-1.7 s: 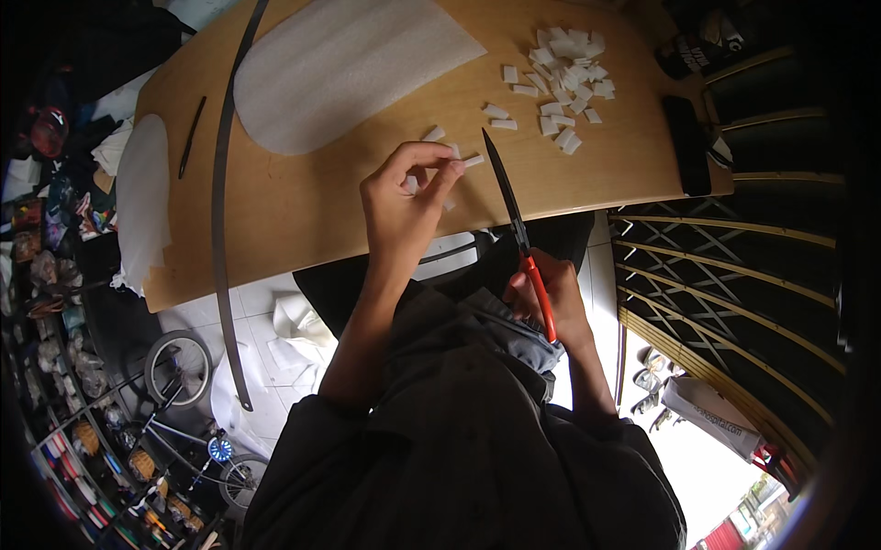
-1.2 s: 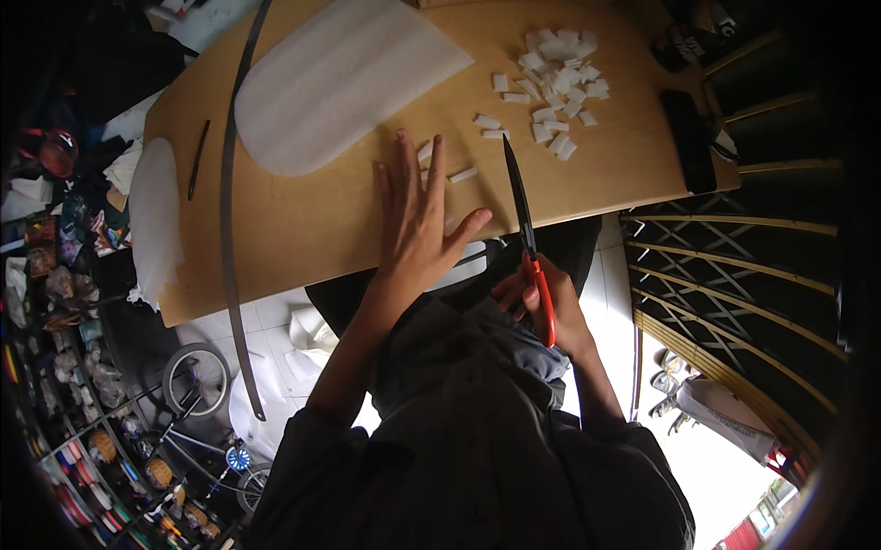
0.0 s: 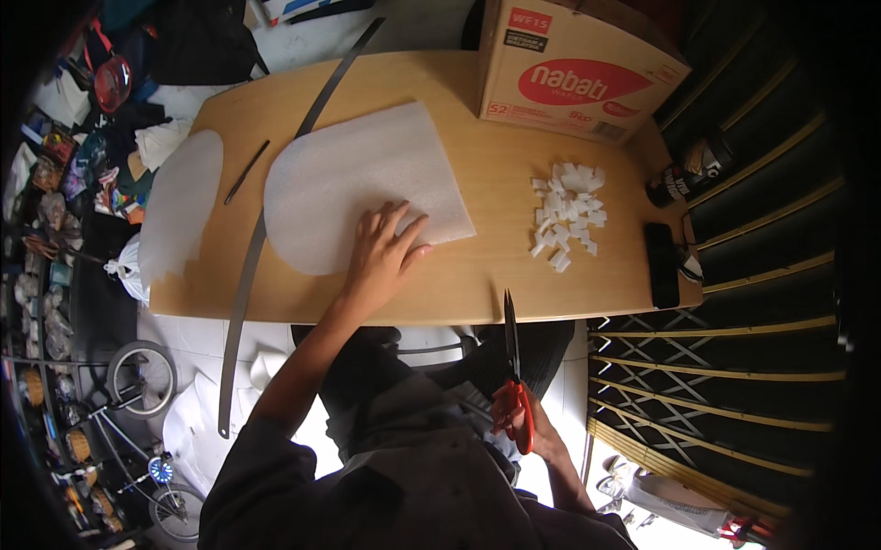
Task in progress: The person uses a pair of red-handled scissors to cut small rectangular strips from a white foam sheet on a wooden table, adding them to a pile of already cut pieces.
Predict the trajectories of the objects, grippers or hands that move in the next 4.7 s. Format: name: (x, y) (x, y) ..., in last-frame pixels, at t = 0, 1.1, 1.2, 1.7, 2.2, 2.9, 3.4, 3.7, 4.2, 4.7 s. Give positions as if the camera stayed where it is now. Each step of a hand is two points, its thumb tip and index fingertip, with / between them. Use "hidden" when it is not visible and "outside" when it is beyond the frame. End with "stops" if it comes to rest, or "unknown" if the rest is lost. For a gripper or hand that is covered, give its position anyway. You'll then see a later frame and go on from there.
red-handled scissors: (516, 378) (479, 351) (480, 349) (482, 350) (518, 337) (468, 342) (487, 357) (493, 351) (509, 379) (500, 390)
large white foam sheet: (362, 187) (351, 232) (351, 232) (352, 232) (353, 213) (383, 220) (383, 220) (383, 220) (393, 207) (372, 236)
left hand: (427, 244)/(425, 214) (439, 305)/(442, 273) (441, 306)/(441, 274) (441, 299)/(442, 266) (331, 247)/(320, 217) (164, 296)/(176, 190) (236, 241)/(271, 132) (277, 206)/(303, 112) (419, 278)/(426, 246) (451, 309)/(434, 244)
right hand: (521, 409)/(498, 394) (467, 369)/(470, 382) (470, 367)/(474, 384) (479, 369)/(478, 386) (502, 368)/(516, 371) (456, 376)/(474, 363) (475, 389)/(487, 383) (483, 385)/(489, 379) (502, 417)/(499, 402) (488, 418)/(490, 415)

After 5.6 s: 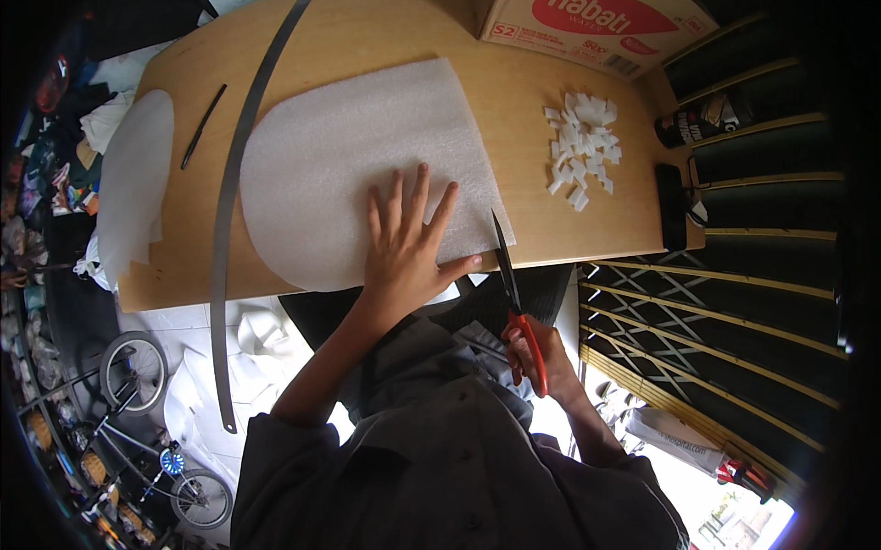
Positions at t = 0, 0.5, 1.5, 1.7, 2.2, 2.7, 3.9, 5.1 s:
red-handled scissors: (515, 308) (511, 307) (510, 326) (510, 327) (524, 340) (509, 352) (520, 331) (519, 328)
left hand: (473, 258)/(454, 184) (473, 258)/(454, 184) (467, 250)/(454, 187) (460, 241)/(452, 189) (454, 233)/(447, 191) (458, 237)/(446, 190) (451, 228)/(448, 194) (445, 254)/(467, 212)
right hand: (510, 330)/(507, 341) (504, 326)/(514, 357) (509, 363)/(504, 353) (509, 366)/(503, 354) (596, 360)/(497, 392) (522, 413)/(492, 367) (504, 376)/(510, 340) (549, 353)/(502, 362)

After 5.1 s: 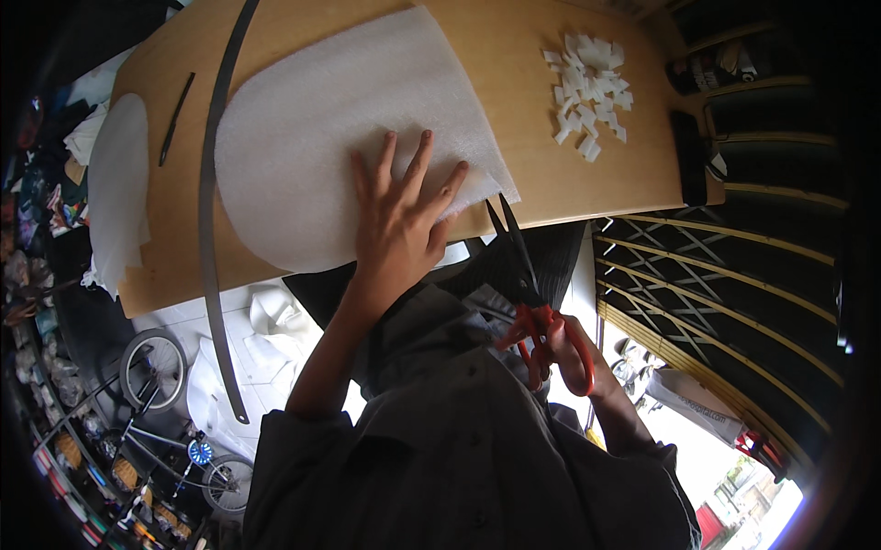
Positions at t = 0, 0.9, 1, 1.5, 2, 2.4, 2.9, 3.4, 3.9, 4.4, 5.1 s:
red-handled scissors: (531, 296) (536, 305) (535, 299) (518, 251) (510, 246) (511, 250) (512, 247) (510, 242) (517, 243) (517, 268) (517, 306)
large white foam sheet: (358, 137) (355, 140) (356, 139) (365, 137) (277, 307) (277, 307) (277, 307) (357, 153) (343, 155) (357, 128) (399, 112)
left hand: (445, 216)/(466, 169) (447, 217)/(466, 171) (449, 218)/(467, 173) (460, 226)/(474, 181) (326, 378)/(277, 58) (389, 411)/(342, 2) (489, 220)/(472, 118) (458, 215)/(489, 186) (458, 214)/(492, 187) (430, 187)/(451, 168) (414, 210)/(408, 206)
right hand: (564, 325)/(514, 331) (563, 338)/(519, 339) (560, 331)/(519, 335) (523, 272)/(505, 293) (514, 260)/(494, 283) (515, 263)/(496, 286) (517, 258)/(497, 282) (499, 259)/(502, 287) (506, 264)/(515, 292) (517, 314)/(511, 310) (522, 359)/(517, 330)

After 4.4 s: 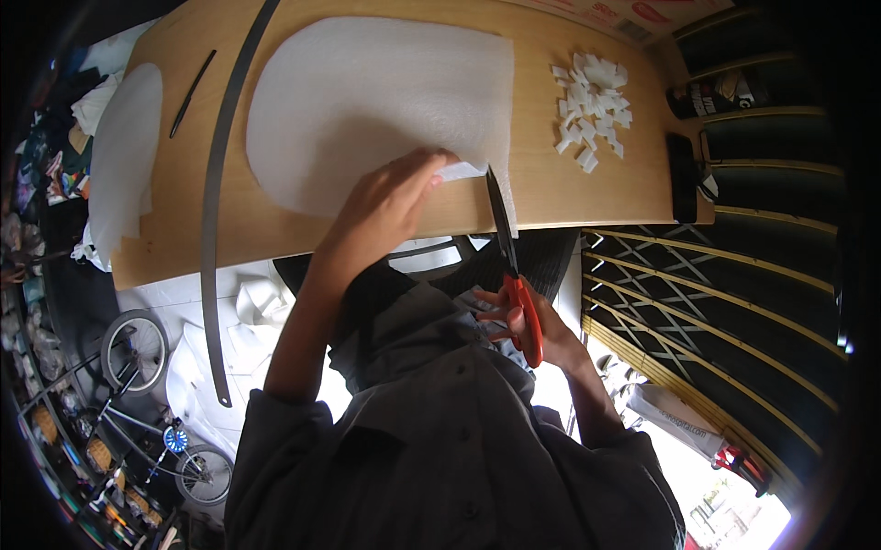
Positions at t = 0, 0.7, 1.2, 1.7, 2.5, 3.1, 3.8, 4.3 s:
red-handled scissors: (511, 268) (508, 306) (506, 302) (520, 288) (524, 282) (503, 259) (501, 254) (508, 268)
large white foam sheet: (380, 113) (413, 104) (406, 108) (407, 108) (406, 107) (408, 109) (408, 104) (409, 97)
left hand: (434, 182)/(456, 165) (417, 204)/(412, 198) (426, 212)/(429, 197) (444, 208)/(432, 198) (438, 211)/(428, 205) (436, 216)/(425, 211) (436, 222)/(421, 208) (428, 213)/(423, 199)
right hand: (509, 310)/(502, 309) (511, 356)/(506, 330) (511, 351)/(507, 325) (536, 334)/(514, 321) (531, 327)/(521, 299) (507, 285)/(505, 294) (506, 281)/(517, 300) (523, 303)/(506, 302)

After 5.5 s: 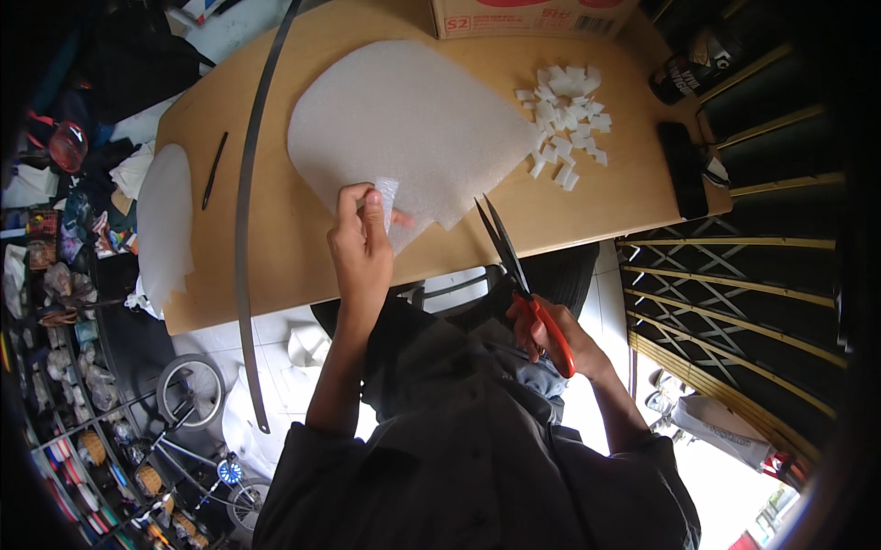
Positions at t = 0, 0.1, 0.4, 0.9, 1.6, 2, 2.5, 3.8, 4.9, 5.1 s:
red-handled scissors: (523, 289) (525, 285) (536, 272) (530, 263) (534, 265) (534, 260) (532, 261) (524, 266) stops
folded white foam strip: (385, 199) (386, 186) (499, 178) (521, 189) (512, 177) (517, 184) (509, 167) (509, 185) stops
left hand: (379, 195)/(385, 196) (383, 182)/(391, 184) (496, 182)/(490, 192) (514, 194)/(501, 200) (505, 184)/(500, 192) (506, 190)/(504, 199) (497, 172)/(501, 176) (504, 185)/(500, 197) (503, 173)/(494, 184) (504, 175)/(495, 186)
right hand: (535, 324)/(515, 321) (537, 321)/(513, 318) (544, 317)/(523, 300) (511, 291)/(518, 292) (510, 323)/(525, 290) (514, 293)/(525, 289) (516, 316)/(522, 291) (499, 309)/(521, 303) (493, 303)/(513, 301) (496, 298)/(516, 300)

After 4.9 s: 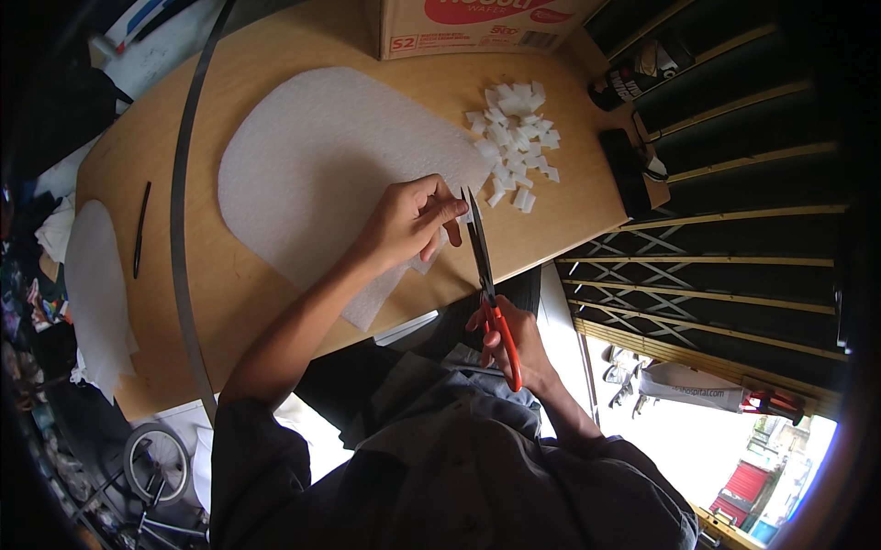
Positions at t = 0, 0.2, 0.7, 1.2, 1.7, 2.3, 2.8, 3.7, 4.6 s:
red-handled scissors: (489, 293) (490, 290) (513, 286) (520, 289) (511, 290) (503, 291) (497, 328) (499, 333) (517, 303)
large white foam sheet: (341, 176) (341, 176) (341, 176) (336, 179) (345, 184) (337, 181) (337, 187) (320, 236) (306, 242)
left hand: (464, 205)/(454, 216) (466, 207)/(455, 218) (454, 198)/(451, 205) (469, 131)/(466, 127) (476, 155)/(491, 153) (436, 175)/(460, 161) (392, 203)/(410, 167) (378, 212)/(357, 170) (352, 211)/(332, 172)
right hand: (473, 337)/(483, 327) (469, 329)/(485, 325) (494, 321)/(501, 324) (503, 329)/(512, 324) (500, 330)/(511, 323) (501, 325)/(502, 318) (495, 379)/(487, 347) (493, 381)/(518, 337) (534, 338)/(544, 303)

